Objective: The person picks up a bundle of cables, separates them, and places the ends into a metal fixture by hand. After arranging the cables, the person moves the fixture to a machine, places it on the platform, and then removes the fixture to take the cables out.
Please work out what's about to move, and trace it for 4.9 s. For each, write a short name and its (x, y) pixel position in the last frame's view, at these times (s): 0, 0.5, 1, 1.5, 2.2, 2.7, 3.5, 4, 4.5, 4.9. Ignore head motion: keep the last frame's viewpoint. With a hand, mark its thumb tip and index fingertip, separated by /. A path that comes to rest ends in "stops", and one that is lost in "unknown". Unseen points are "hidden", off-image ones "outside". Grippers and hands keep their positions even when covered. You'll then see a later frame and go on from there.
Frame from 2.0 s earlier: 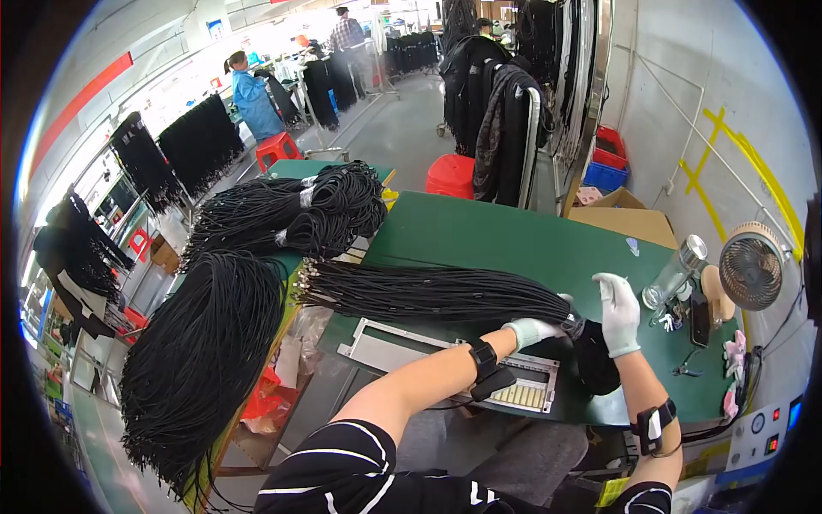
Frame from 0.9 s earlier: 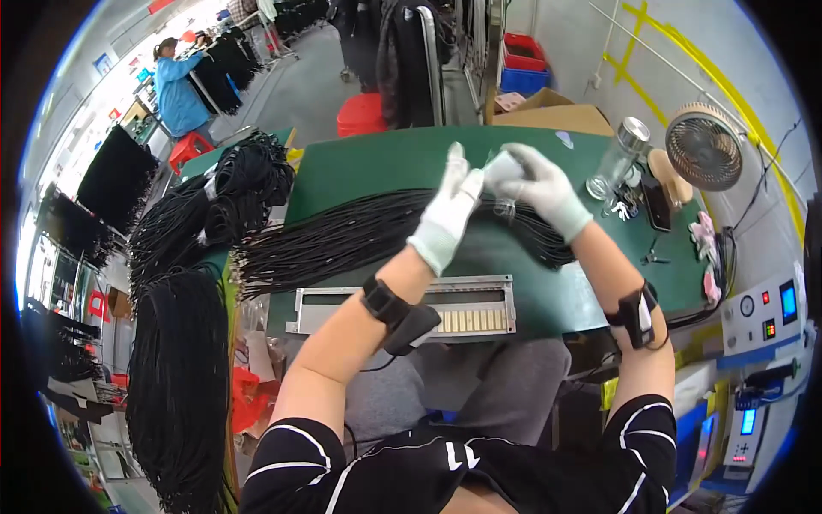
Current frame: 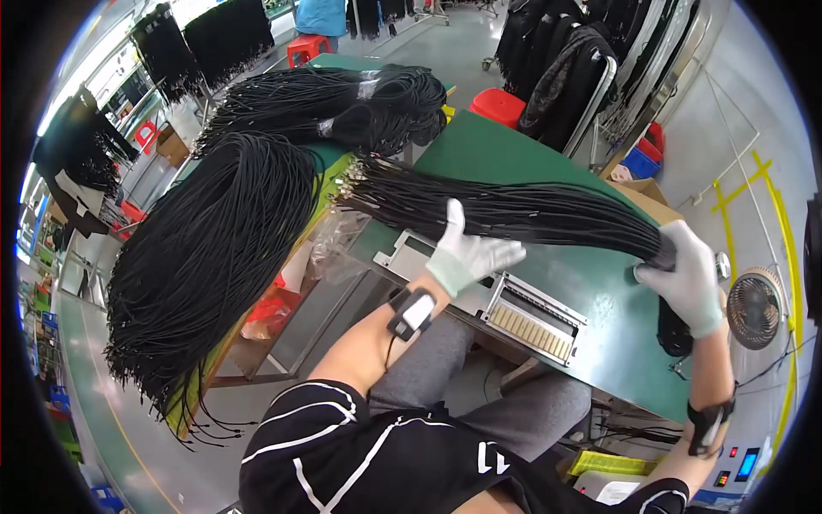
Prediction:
tied bundle of black cables: (527, 213) (526, 190) (325, 56) (305, 93) stops
slotted metal fixture: (485, 301) (485, 301) (485, 301) (494, 302) (469, 286) (463, 284) (453, 290) stops
left hand: (462, 199)/(509, 202) (376, 130)/(420, 121) (277, 107)/(290, 79) (442, 260)/(447, 245) (401, 319)/(397, 308) (239, 185)/(226, 190) (237, 147)/(244, 155) (216, 162)/(228, 162) stops
right hand: (649, 270)/(660, 241) (723, 301)/(728, 260) (387, 74)/(394, 44) (451, 185)/(435, 144) (522, 271)/(521, 243) (516, 278)/(516, 253) (512, 274)/(511, 253) (517, 277)/(516, 254) stops

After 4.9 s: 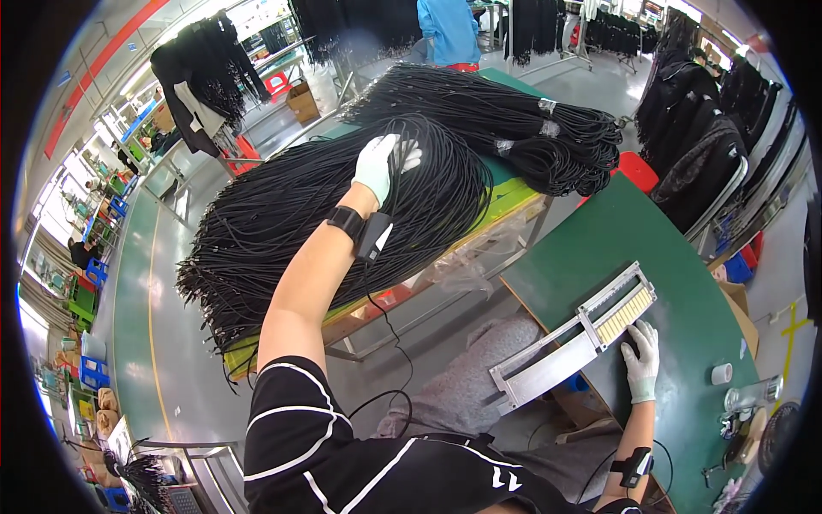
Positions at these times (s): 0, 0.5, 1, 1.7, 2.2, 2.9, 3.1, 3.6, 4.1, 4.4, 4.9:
small looped bunch of black cables: hidden hidden (419, 135) (340, 136) (441, 178) (421, 235) (411, 216) (551, 316) (666, 421) (668, 406) (667, 421)
left hand: (390, 134)/(402, 137) (426, 147)/(416, 146) (426, 132)/(417, 137) (353, 95)/(356, 107) (456, 284)/(448, 268) (343, 202)/(353, 198) (268, 175)/(272, 169) (289, 152)/(309, 131) (614, 332)/(624, 330) (625, 361)/(641, 353) (574, 331)/(591, 302)
right hand: (624, 348)/(632, 327) (624, 347)/(633, 328) (623, 347)/(630, 328) (670, 305)/(660, 289) (461, 193)/(439, 208) (573, 318)/(569, 283) (679, 293)/(667, 281) (704, 375)/(698, 371) (724, 484)/(724, 481) (683, 408)/(701, 392) (637, 373)/(645, 353)

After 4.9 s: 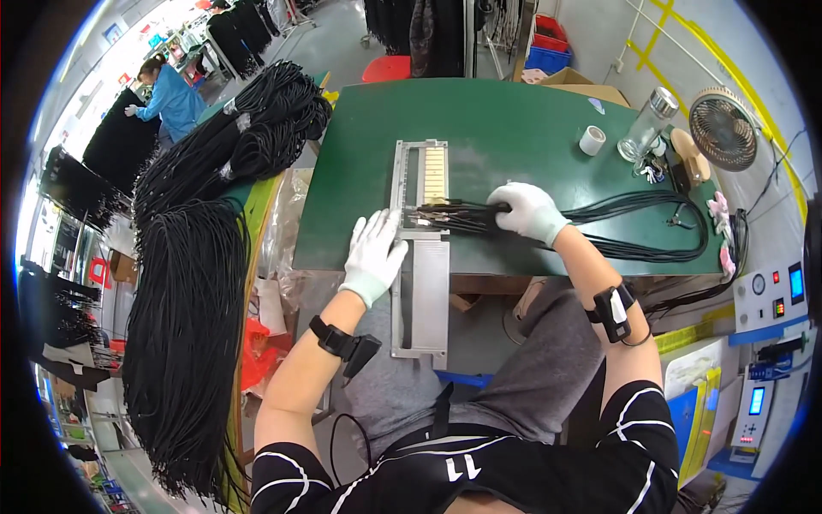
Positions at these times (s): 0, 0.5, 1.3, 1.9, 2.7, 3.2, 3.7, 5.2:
slotted metal fixture: (423, 244) (439, 251) stops
small looped bunch of black cables: (578, 225) (587, 214) (594, 212) (571, 207) (572, 208) stops
left hand: (402, 245)/(393, 209) (414, 253)/(418, 223) (433, 247)/(425, 245) (416, 225)/(412, 227) (403, 221)/(408, 220) (409, 220)/(410, 220) (422, 227)/(422, 211) (405, 216)/(404, 214)
right hand: (502, 217)/(493, 195) (492, 227)/(491, 213) (472, 235)/(476, 223) (472, 239)/(473, 233) (473, 235)/(474, 229) (472, 237)/(474, 232) (469, 238)/(471, 233) (472, 226)/(474, 220)

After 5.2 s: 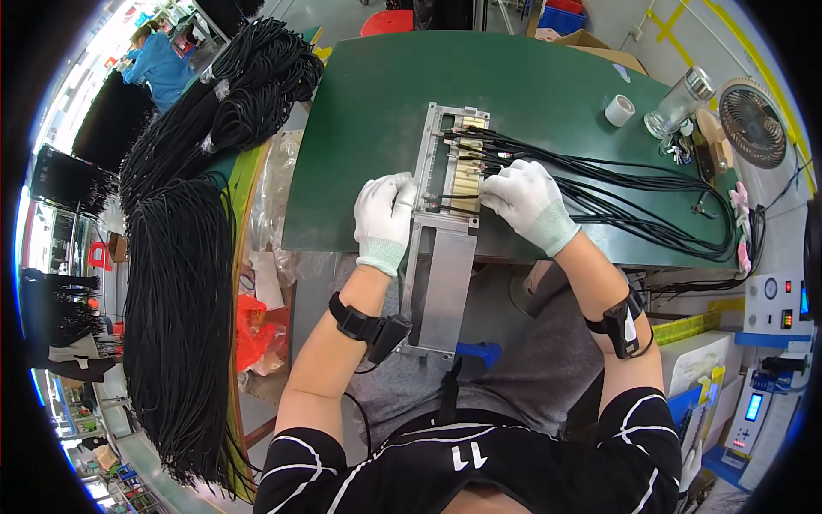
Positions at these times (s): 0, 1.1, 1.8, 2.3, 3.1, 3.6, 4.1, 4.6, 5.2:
small looped bunch of black cables: (604, 193) (606, 193) (604, 193) (605, 194) (608, 187) (620, 197) (608, 197) stops
left hand: (408, 186)/(408, 183) (462, 220)/(458, 196) (441, 187)/(431, 185) (414, 178)/(410, 173) (459, 201)/(456, 186) (423, 179)/(413, 180) (410, 172)/(412, 171) (452, 194)/(449, 180) (453, 200)/(454, 185)
right hand: (485, 199)/(488, 191) (496, 181)/(501, 173) (469, 203)/(470, 194) (497, 193)/(499, 188) (490, 165)/(492, 158) (487, 199)/(485, 187) (498, 183)/(497, 178) stops

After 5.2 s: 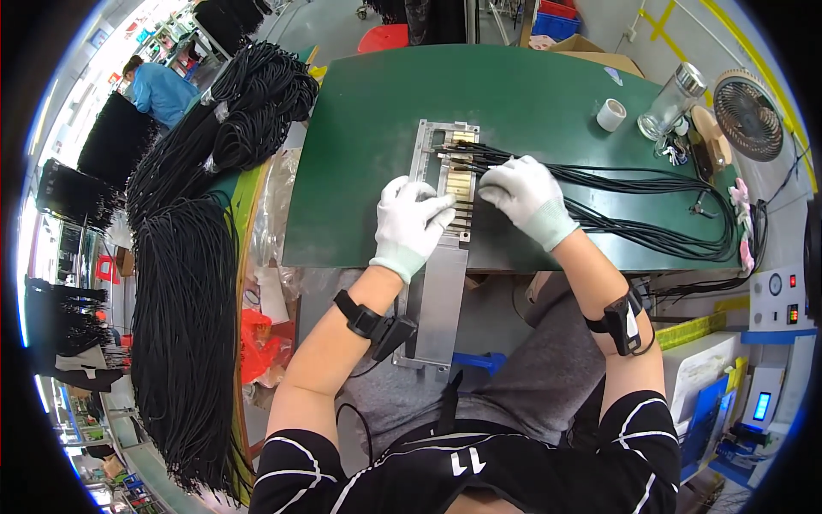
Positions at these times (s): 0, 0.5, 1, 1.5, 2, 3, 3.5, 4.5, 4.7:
left hand: (446, 214)/(447, 200) (428, 194)/(419, 194) (418, 196)/(417, 195) (413, 193)/(412, 192) (457, 220)/(456, 200) (417, 192)/(416, 189) (409, 192)/(409, 189) (453, 198)/(443, 188) (448, 202)/(438, 195)
right hand: (485, 196)/(486, 189) (493, 195)/(494, 185) (489, 206)/(486, 196) (492, 200)/(494, 196) (487, 192)/(492, 183) (491, 196)/(490, 188) (494, 196)/(494, 189) (478, 192)/(483, 180) (458, 208)/(462, 195)

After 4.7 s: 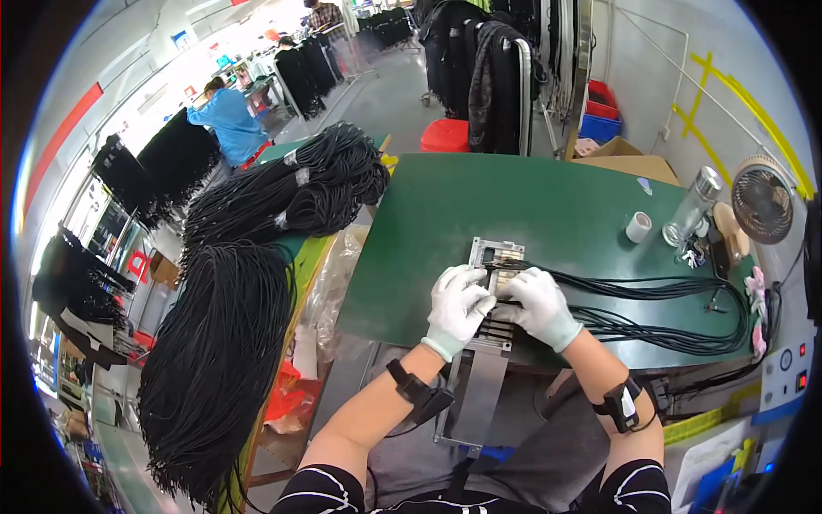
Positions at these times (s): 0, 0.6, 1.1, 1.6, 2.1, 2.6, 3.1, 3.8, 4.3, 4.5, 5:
left hand: (492, 301)/(484, 294) (466, 277)/(462, 274) (464, 280)/(461, 278) (498, 304)/(499, 289) (496, 305)/(498, 289) (489, 292)/(483, 287) (463, 272)/(462, 268) (464, 275)/(465, 271) (500, 299)/(501, 284) (499, 302)/(500, 284) (492, 285)/(483, 282)
right hand: (499, 307)/(505, 297) (523, 292)/(526, 286) (529, 291)/(533, 288) (529, 287)/(532, 280) (536, 273)/(539, 270) (495, 296)/(502, 288) (529, 283)/(532, 280) (527, 281)/(532, 279) (525, 283)/(532, 279) (534, 276)/(540, 270) (518, 286)/(520, 276)

